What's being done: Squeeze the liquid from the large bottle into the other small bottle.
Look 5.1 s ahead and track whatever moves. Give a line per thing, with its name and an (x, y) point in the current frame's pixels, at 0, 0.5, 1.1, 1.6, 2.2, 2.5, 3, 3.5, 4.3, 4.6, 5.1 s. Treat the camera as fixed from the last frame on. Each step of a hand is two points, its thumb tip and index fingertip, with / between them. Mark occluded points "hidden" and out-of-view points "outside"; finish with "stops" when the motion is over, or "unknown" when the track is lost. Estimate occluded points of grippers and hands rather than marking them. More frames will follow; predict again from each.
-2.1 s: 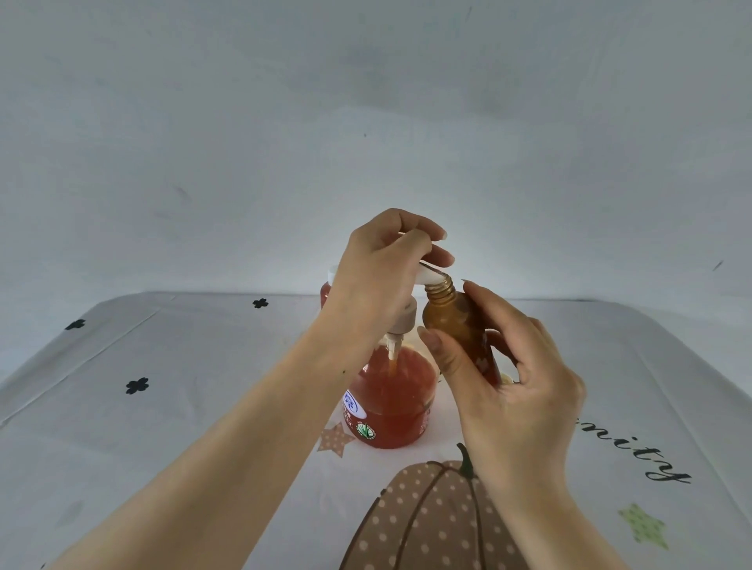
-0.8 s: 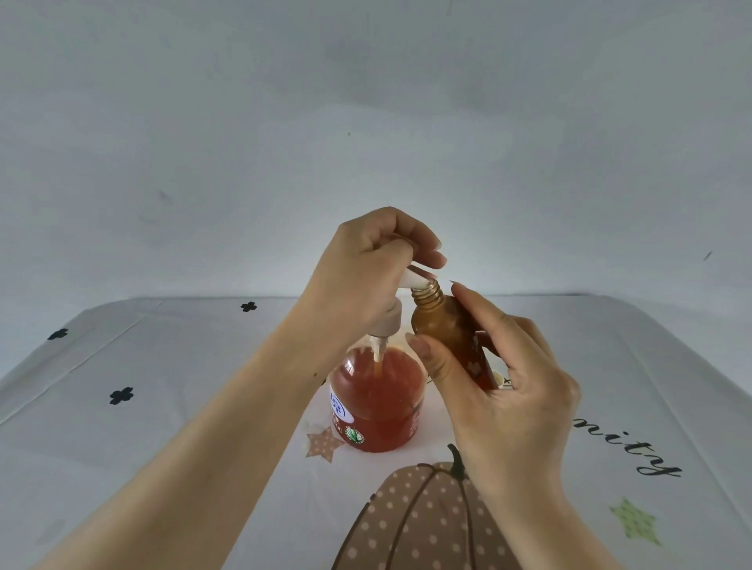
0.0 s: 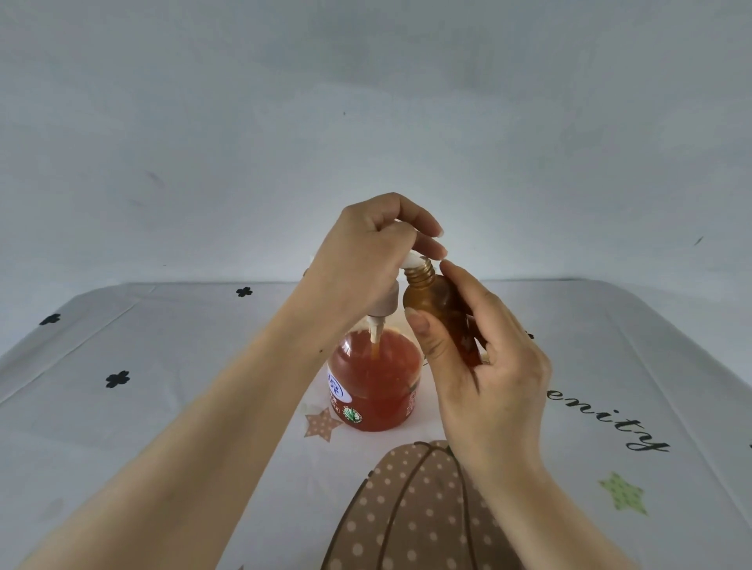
small amber bottle: (441, 316) (443, 327) (438, 300) (448, 341) (457, 342) (458, 304) stops
left hand: (397, 252)/(439, 240) (395, 256)/(440, 261) (389, 231)/(430, 226) (398, 225)/(415, 243) (395, 232)/(411, 246) (384, 212)/(412, 197) (385, 228)/(424, 202) (414, 228)/(433, 231) (385, 236)/(438, 214) (385, 245)/(444, 233) (385, 238)/(429, 222)
right hand: (421, 311)/(446, 263) (412, 324)/(445, 274) (410, 299)/(446, 249) (423, 327)/(460, 275) (427, 383)/(442, 345) (435, 342)/(456, 289) (438, 344)/(447, 282) (442, 339)/(455, 285) (446, 339)/(456, 280) (450, 344)/(451, 288) (452, 345)/(445, 289)

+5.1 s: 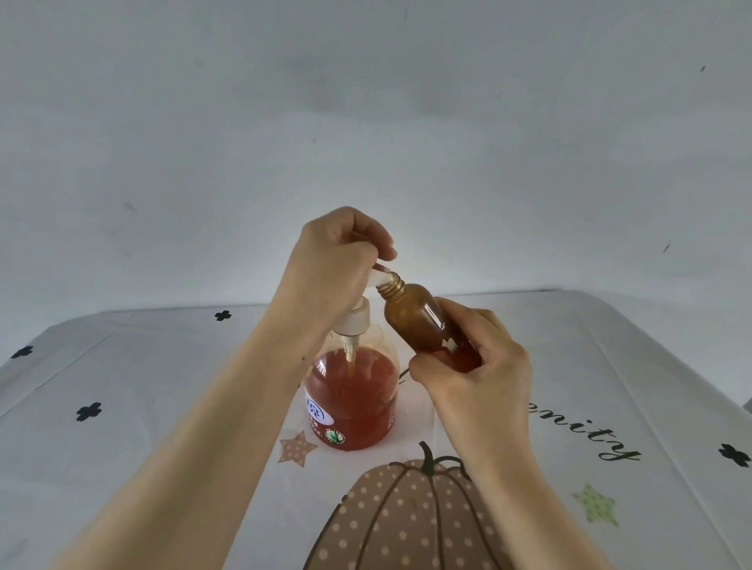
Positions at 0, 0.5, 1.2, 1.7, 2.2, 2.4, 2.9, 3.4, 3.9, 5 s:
left hand: (351, 260)/(392, 244) (349, 262)/(399, 233) (357, 285)/(404, 274) (352, 264)/(402, 244) (356, 264)/(405, 247) (355, 268)/(407, 248) (358, 276)/(414, 276) (351, 258)/(395, 239) (353, 261)/(403, 246) (351, 264)/(397, 246)

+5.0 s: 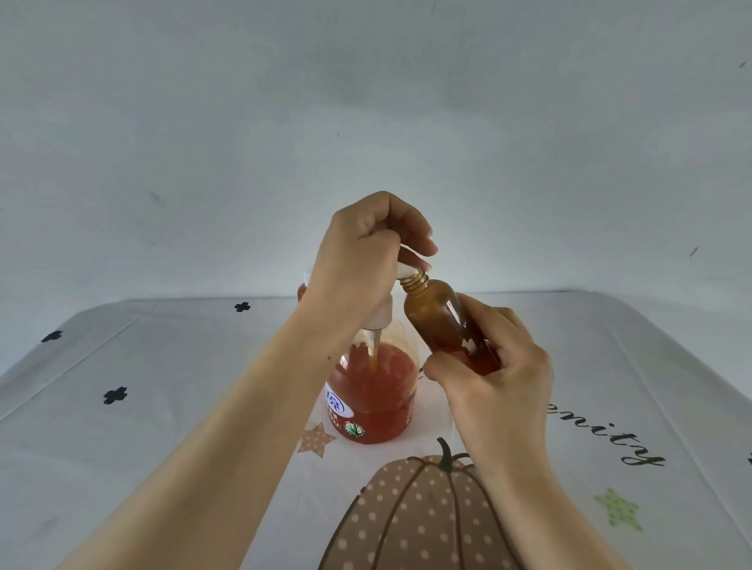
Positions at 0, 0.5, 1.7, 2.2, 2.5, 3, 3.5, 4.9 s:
left hand: (375, 258)/(422, 241) (375, 259)/(424, 244) (372, 254)/(420, 239) (373, 258)/(424, 244) (377, 261)/(433, 258) (377, 264)/(422, 262) (377, 259)/(423, 247) (374, 252)/(420, 226)

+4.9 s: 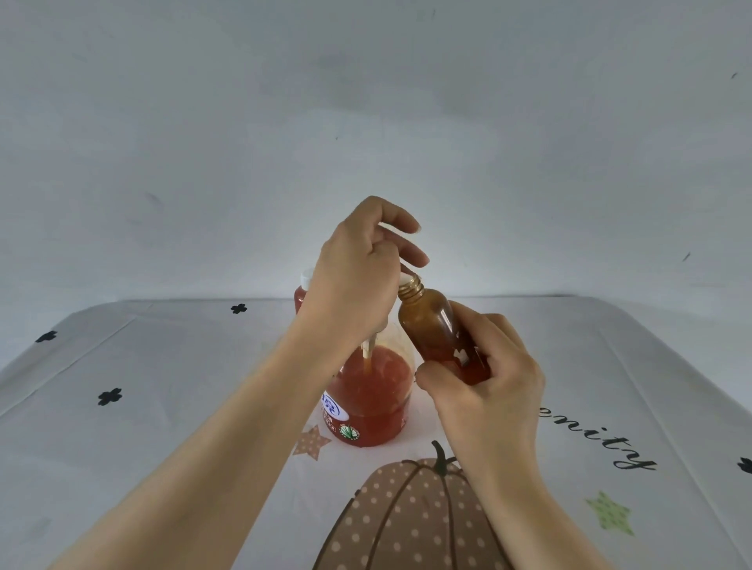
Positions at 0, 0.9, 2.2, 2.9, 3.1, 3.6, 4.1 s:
left hand: (370, 256)/(417, 231) (367, 261)/(425, 229) (371, 259)/(424, 252) (371, 265)/(424, 255) (373, 261)/(431, 259) (381, 275)/(429, 288) (368, 261)/(420, 249)
right hand: (411, 366)/(417, 316) (415, 365)/(416, 311) (413, 361)/(414, 310) (409, 362)/(414, 307) (410, 364)/(415, 310) (426, 375)/(418, 321) (410, 363)/(414, 308)

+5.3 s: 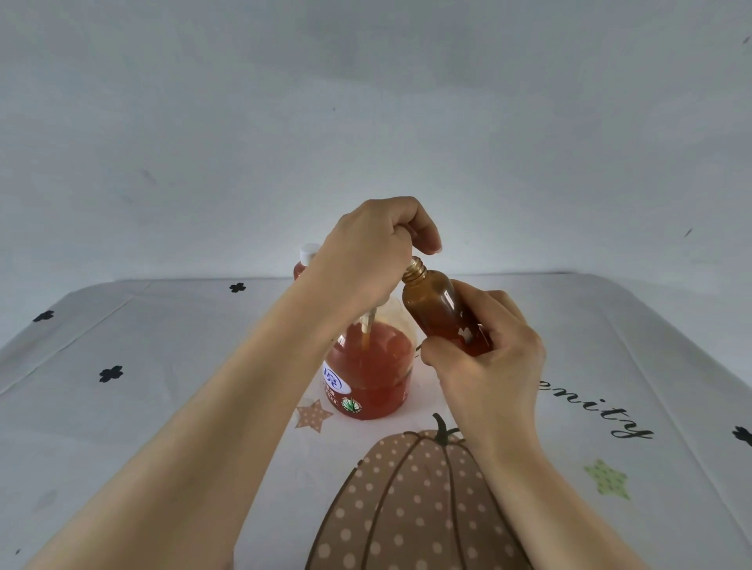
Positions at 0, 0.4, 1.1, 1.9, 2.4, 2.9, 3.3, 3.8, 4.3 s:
small amber bottle: (443, 311) (439, 303) (442, 304) (442, 302) (437, 293) (440, 293) (441, 308) (442, 300) (440, 298)
left hand: (386, 234)/(443, 242) (372, 226)/(422, 209) (377, 232)/(425, 212) (376, 238)/(431, 230) (374, 231)/(422, 220) (380, 230)/(431, 217) (385, 244)/(440, 240) (375, 230)/(423, 211) (372, 227)/(417, 207)
right hand: (429, 345)/(422, 296) (417, 332)/(420, 282) (425, 340)/(430, 268) (437, 331)/(425, 275) (421, 329)/(409, 273) (427, 328)/(421, 273) (427, 338)/(416, 287) (426, 329)/(421, 269) (424, 335)/(418, 270)

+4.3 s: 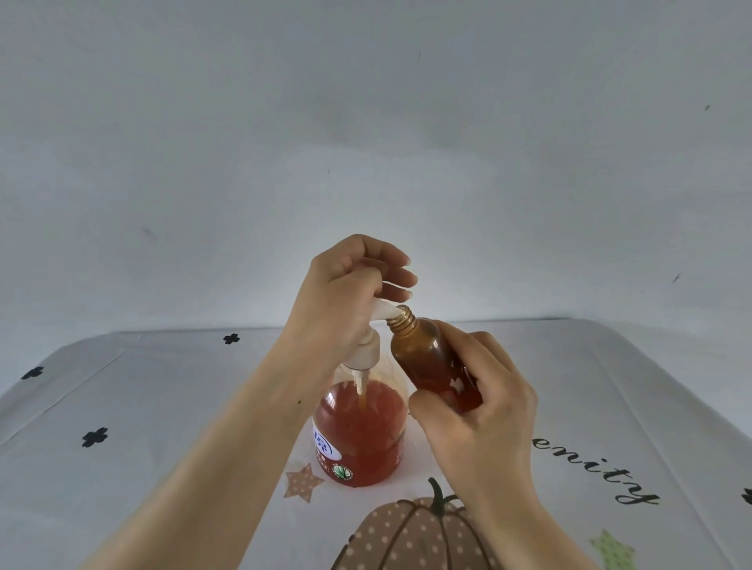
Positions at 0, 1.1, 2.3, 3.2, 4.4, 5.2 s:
left hand: (362, 288)/(405, 270) (366, 302)/(417, 303) (366, 303)/(413, 296) (357, 296)/(405, 280) (362, 300)/(410, 295) (364, 292)/(404, 272)
right hand: (415, 397)/(407, 333) (413, 401)/(404, 346) (410, 406)/(405, 352) (414, 399)/(413, 339) (413, 401)/(409, 347) (407, 403)/(406, 345)

